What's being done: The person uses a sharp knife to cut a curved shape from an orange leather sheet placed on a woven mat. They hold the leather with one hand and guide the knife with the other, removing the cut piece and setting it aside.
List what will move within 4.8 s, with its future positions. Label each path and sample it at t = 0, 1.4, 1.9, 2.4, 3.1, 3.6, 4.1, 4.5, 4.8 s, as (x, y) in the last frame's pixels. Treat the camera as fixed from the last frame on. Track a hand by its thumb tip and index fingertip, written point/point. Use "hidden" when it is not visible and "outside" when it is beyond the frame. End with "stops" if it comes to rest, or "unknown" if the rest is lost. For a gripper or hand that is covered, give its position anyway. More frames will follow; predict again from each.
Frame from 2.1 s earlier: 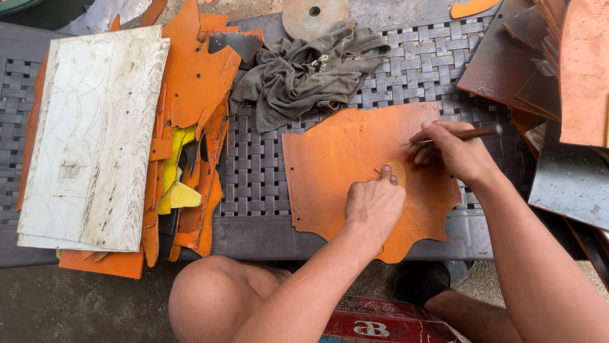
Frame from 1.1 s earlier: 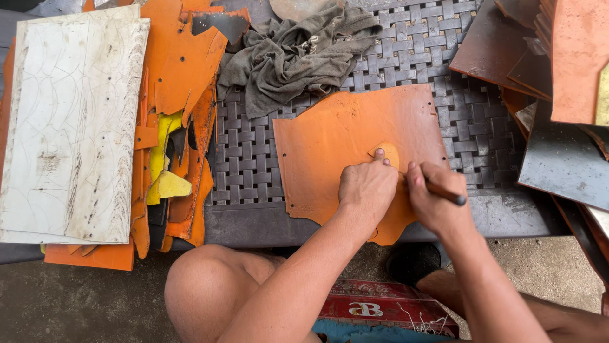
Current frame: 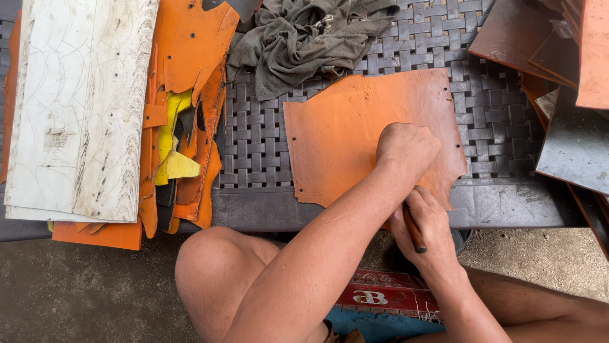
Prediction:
wooden-handled awl: (411, 227) (403, 129) (399, 131) (412, 92) (412, 94) (427, 87) (479, 179) (484, 191) (492, 194)
small curved orange template piece: hidden (407, 171) (407, 172) (407, 165) (403, 164) (402, 163) (386, 184) (364, 183) (360, 186)
orange leather sheet with small holes: (372, 143) (372, 143) (372, 143) (372, 143) (372, 143) (372, 143) (381, 157) (366, 154) (372, 155)
left hand: (412, 152)/(412, 155) (431, 184)/(425, 180) (428, 180)/(421, 176) (422, 176)/(414, 172) (419, 179)/(410, 174) (410, 174)/(407, 173) (378, 220)/(373, 216) (350, 189)/(343, 174) (361, 198)/(346, 176)
right hand: (394, 206)/(398, 195) (373, 145)/(397, 163) (374, 151)/(395, 158) (380, 105)/(393, 122) (386, 102)/(397, 123) (410, 91)/(423, 104) (462, 163)/(472, 155) (467, 169)/(471, 160) (473, 171)/(478, 157)

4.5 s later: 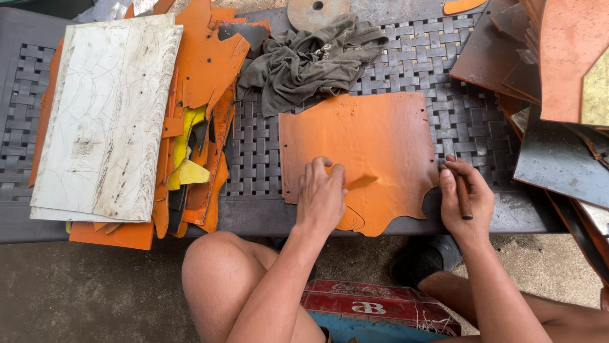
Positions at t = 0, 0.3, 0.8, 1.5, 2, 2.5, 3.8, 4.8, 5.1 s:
wooden-handled awl: (462, 191) (467, 191) (426, 192) (423, 191) (423, 193) (424, 191) (423, 193) (461, 136) (453, 135)
small curved orange template piece: (355, 185) (351, 187) (399, 165) (399, 162) (399, 161) (399, 162) (399, 161) (407, 162) (407, 159)
left hand: (342, 189)/(336, 177) (352, 197)/(339, 178) (396, 187)/(390, 156) (396, 184)/(395, 155) (397, 184)/(396, 154) (397, 184)/(396, 154) (378, 177)/(394, 152) (393, 176)/(392, 164) (393, 179)/(388, 175)
right hand: (446, 170)/(449, 163) (450, 171)/(454, 159) (403, 191)/(411, 164) (402, 188)/(408, 166) (401, 189)/(407, 168) (401, 188)/(407, 168) (401, 187)/(408, 169) (443, 118)/(421, 132) (430, 123)/(414, 136)

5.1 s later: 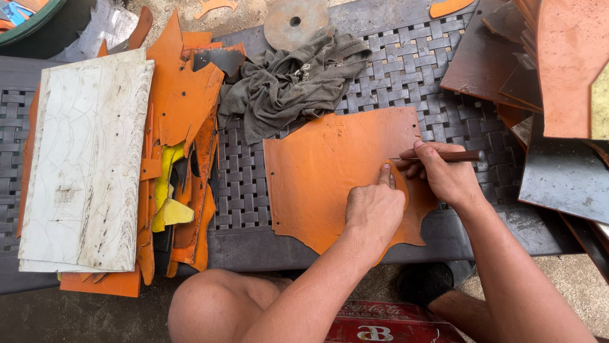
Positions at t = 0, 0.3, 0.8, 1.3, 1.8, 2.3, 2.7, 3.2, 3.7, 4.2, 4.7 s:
wooden-handled awl: (444, 156) (447, 167) (441, 248) (419, 252) (409, 252) (537, 208) (423, 257) (412, 250) (530, 201) (400, 158) (394, 161)
small curved orange template piece: (398, 184) (398, 186) (397, 182) (391, 185) (385, 187) (380, 189) (382, 187) (384, 185) (387, 183) (391, 196) (393, 198)
left hand: (384, 206)/(379, 200) (384, 205)/(380, 197) (387, 200)/(381, 200) (400, 180)/(401, 183) (403, 186)/(405, 185) (403, 211)/(403, 195) (406, 184)/(406, 186) (404, 185)/(405, 186) (407, 200)/(408, 193) (422, 214)/(415, 202) (419, 216)/(414, 205)
right hand: (419, 145)/(404, 157) (420, 152)/(406, 166) (419, 218)/(404, 224) (396, 229)/(394, 222) (389, 237)/(388, 221) (504, 167)/(490, 171) (398, 236)/(396, 229) (387, 236)/(388, 224) (482, 177)/(474, 169) (382, 178)/(382, 182) (376, 184)/(382, 191)

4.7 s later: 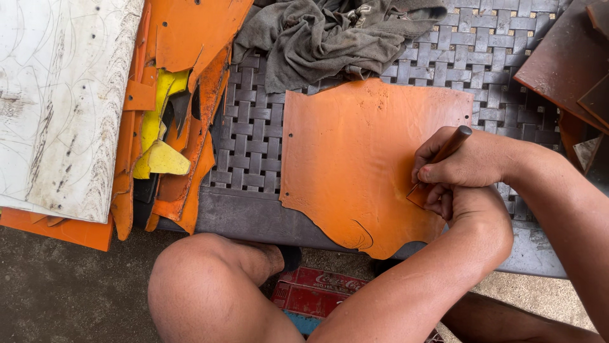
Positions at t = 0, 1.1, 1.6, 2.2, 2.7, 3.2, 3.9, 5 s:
wooden-handled awl: (443, 154) (444, 110) (500, 124) (478, 220) (543, 251) (481, 241) (483, 234) (482, 233)
small curved orange template piece: (420, 192) (422, 185) (422, 185) (347, 200) (392, 220) (444, 193) (457, 186) (457, 184)
left hand: (447, 218)/(443, 204) (442, 219)/(434, 204) (439, 214)/(428, 201) (360, 232)/(331, 193) (362, 209)/(384, 192) (434, 223)/(436, 176) (446, 210)/(445, 165) (446, 209)/(442, 167)
right hand: (414, 176)/(418, 185) (414, 117)/(425, 135) (471, 114)/(467, 134) (464, 200)/(472, 189) (531, 217)/(525, 205) (441, 238)/(464, 212) (450, 224)/(468, 208) (452, 223)/(468, 207)

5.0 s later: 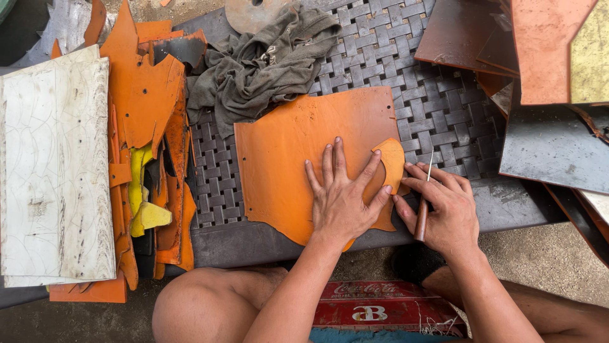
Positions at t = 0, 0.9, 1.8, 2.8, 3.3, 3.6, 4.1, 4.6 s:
wooden-handled awl: (424, 202) (422, 204) (423, 205) (423, 205) (477, 181) (464, 130) (448, 111) (447, 161)
left hand: (390, 189)/(379, 153) (391, 193)/(381, 159) (373, 186)/(380, 157) (376, 185)/(380, 157) (388, 189)/(377, 155) stops
right hand: (396, 200)/(405, 182) (395, 199)/(404, 184) (396, 200)/(403, 184) (393, 203)/(403, 186) (468, 152)/(444, 142) (428, 111)/(416, 127) (415, 101)/(407, 123) (419, 137)/(418, 154)

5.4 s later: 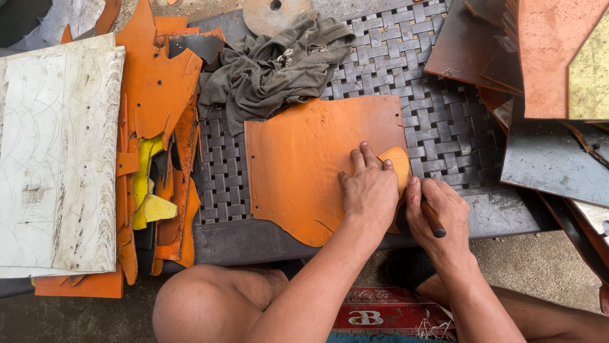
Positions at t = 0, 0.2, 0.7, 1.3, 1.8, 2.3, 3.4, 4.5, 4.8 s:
wooden-handled awl: (429, 215) (425, 219) (428, 254) (416, 251) (450, 130) (394, 140) (411, 108) (516, 174) (538, 168)
small curved orange template piece: (400, 167) (398, 166) hidden hidden (394, 168) (393, 182) (397, 168) (390, 179) (475, 194)
left hand: (387, 185)/(386, 161) (388, 185)/(384, 160) (402, 174)/(396, 169) (401, 176)/(402, 176) (427, 187)/(420, 180) (421, 187)/(415, 177) (405, 182)/(397, 166) (441, 221)/(391, 189) (498, 243)/(453, 195)
right hand: (413, 178)/(420, 198) (410, 185)/(418, 203) (410, 225)/(407, 215) (402, 225)/(403, 216) (406, 124)/(405, 137) (371, 156)/(387, 170) (388, 114)/(393, 132) (483, 172)/(481, 156) (496, 162)/(495, 146)

